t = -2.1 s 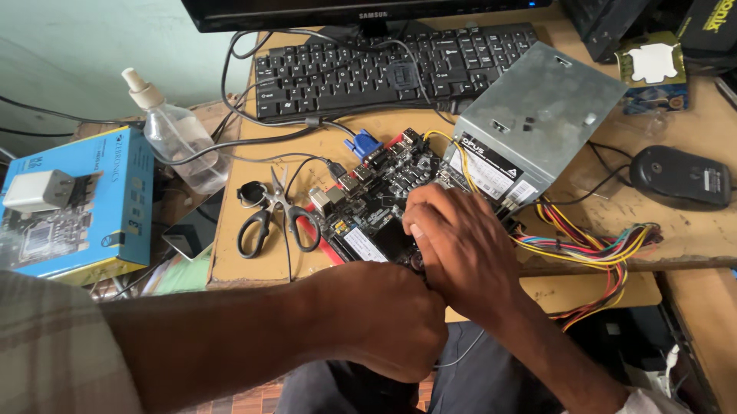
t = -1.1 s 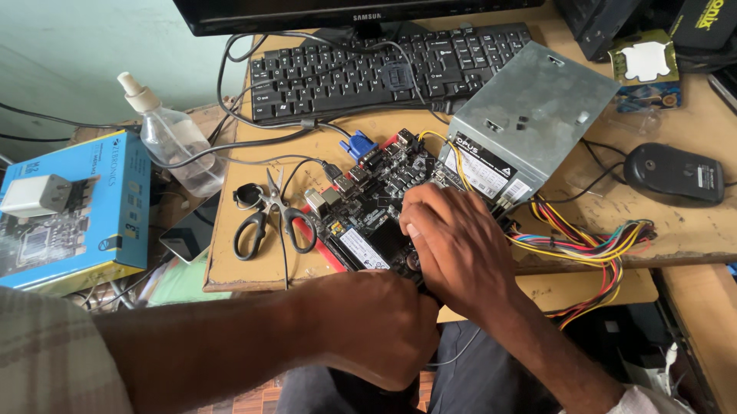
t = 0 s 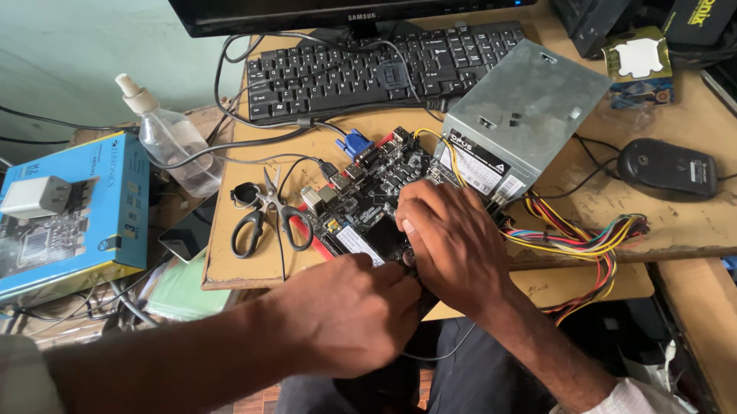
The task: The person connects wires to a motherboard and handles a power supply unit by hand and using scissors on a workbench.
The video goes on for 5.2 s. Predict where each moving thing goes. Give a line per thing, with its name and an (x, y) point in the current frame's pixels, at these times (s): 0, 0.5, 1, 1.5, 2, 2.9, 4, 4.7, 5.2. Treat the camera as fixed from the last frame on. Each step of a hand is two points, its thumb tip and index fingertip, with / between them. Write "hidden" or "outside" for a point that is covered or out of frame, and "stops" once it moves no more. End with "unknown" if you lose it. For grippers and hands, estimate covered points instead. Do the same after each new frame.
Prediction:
left hand: (386, 335)/(392, 311) (398, 345)/(387, 328) (397, 346)/(394, 329) (385, 345)/(389, 318) (387, 331)/(386, 315) (390, 331)/(388, 311) (390, 340)/(389, 317) (401, 344)/(388, 333) (398, 348)/(398, 321)

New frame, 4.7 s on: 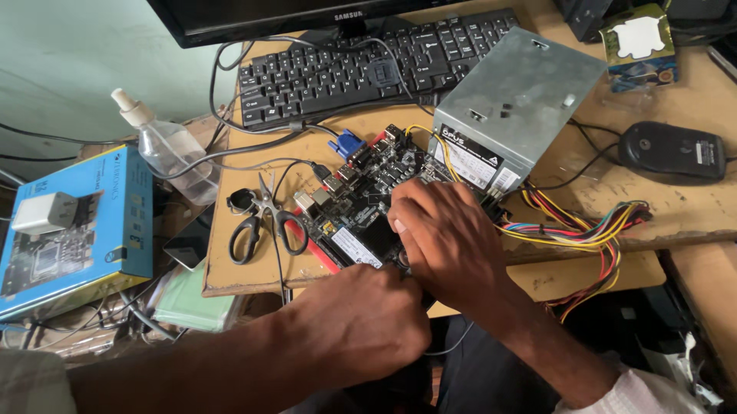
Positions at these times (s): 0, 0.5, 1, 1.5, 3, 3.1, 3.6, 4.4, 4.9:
left hand: (392, 338)/(379, 327) (389, 342)/(388, 315) (385, 336)/(384, 312) (371, 326)/(377, 302) (399, 327)/(385, 315) (401, 329)/(385, 318) (392, 327)/(382, 311) (398, 334)/(404, 307) (428, 370)/(409, 338)

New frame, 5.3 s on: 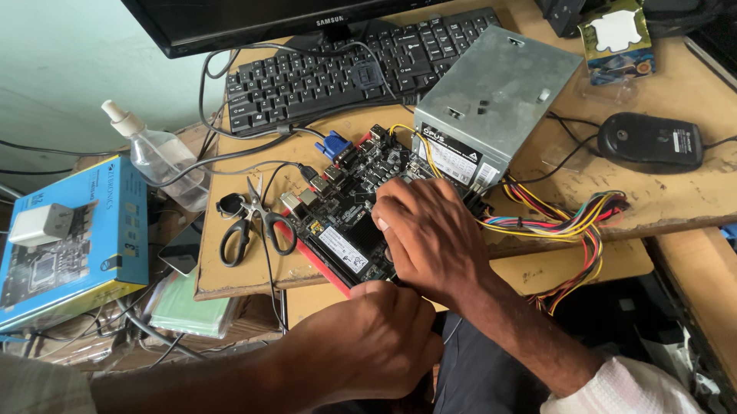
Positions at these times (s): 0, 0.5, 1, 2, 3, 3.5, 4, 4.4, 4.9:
left hand: (406, 351)/(390, 335) (407, 352)/(392, 335) (399, 352)/(386, 335) (345, 281)/(327, 270) (360, 226)/(355, 209) (349, 290)/(347, 278) (367, 334)/(369, 313) (382, 369)/(368, 338) (403, 362)/(387, 342)
right hand: (385, 222)/(385, 218) (385, 224)/(385, 219) (385, 223)/(386, 219) (388, 223)/(385, 217) (469, 125)/(470, 125) (502, 107)/(501, 98) (497, 111)/(496, 103) (499, 113)/(497, 105) (513, 98)/(513, 96)

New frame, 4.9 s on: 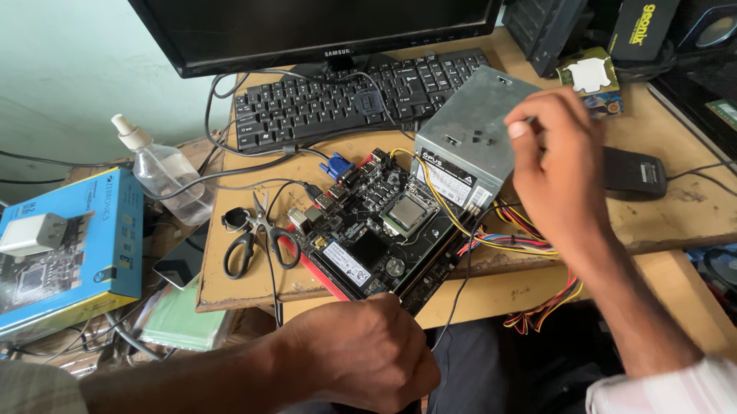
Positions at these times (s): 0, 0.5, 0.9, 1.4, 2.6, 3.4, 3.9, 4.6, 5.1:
left hand: (409, 371)/(394, 352) (409, 368)/(394, 354) (391, 358)/(392, 341) (361, 302)/(376, 297) (382, 304)/(367, 283) (381, 301)/(373, 282) (378, 299)/(372, 283) (379, 346)/(389, 310) (376, 335)/(378, 303)
right hand: (511, 128)/(511, 126) (389, 251)/(379, 244) (392, 265)/(377, 255) (402, 257)/(380, 244) (403, 254)/(382, 240) (403, 261)/(379, 236) (403, 259)/(379, 236) (397, 250)/(379, 241) (396, 249)/(376, 239)

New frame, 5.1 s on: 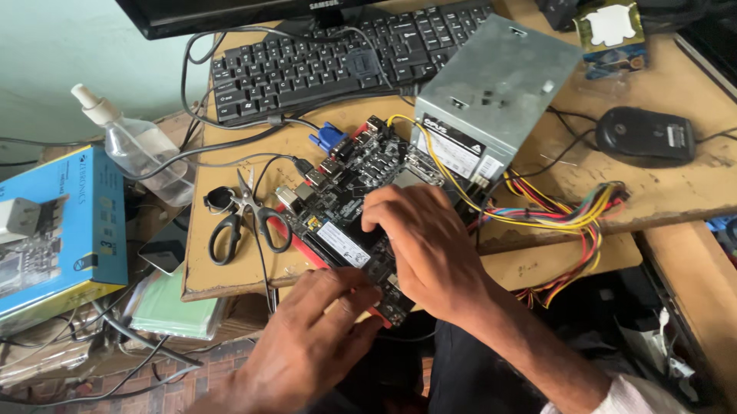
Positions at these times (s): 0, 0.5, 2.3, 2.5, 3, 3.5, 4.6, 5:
small black connector piece: (501, 99) (501, 99) (501, 99) (501, 99) (511, 94) hidden (396, 376) hidden
left hand: (375, 327)/(375, 294) (369, 337)/(381, 300) (369, 338)/(368, 323) (377, 328)/(378, 316) (377, 338)/(377, 327) (394, 365)/(394, 353) (385, 373)/(398, 372) (390, 383)/(397, 369)
right hand: (394, 234)/(371, 224) (386, 233)/(367, 225) (537, 61)/(533, 48) (501, 99)/(493, 86) (507, 94)/(510, 84) (425, 351)/(426, 339) (399, 380)/(410, 367) (406, 382)/(415, 365)

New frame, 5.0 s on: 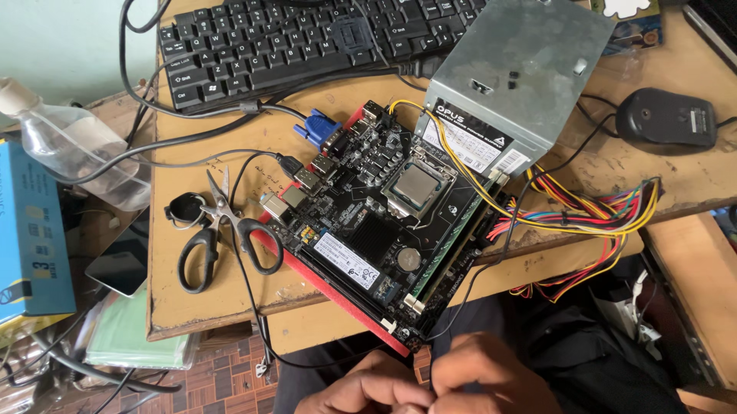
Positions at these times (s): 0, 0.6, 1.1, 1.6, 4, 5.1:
left hand: (413, 412)/(418, 395) outside outside (393, 342)/(390, 334) (377, 352)/(383, 342) (405, 342)/(406, 319)
right hand: outside/(446, 398) outside outside/(443, 405) (459, 363)/(479, 363) (471, 304)/(475, 279) (480, 268)/(468, 270)

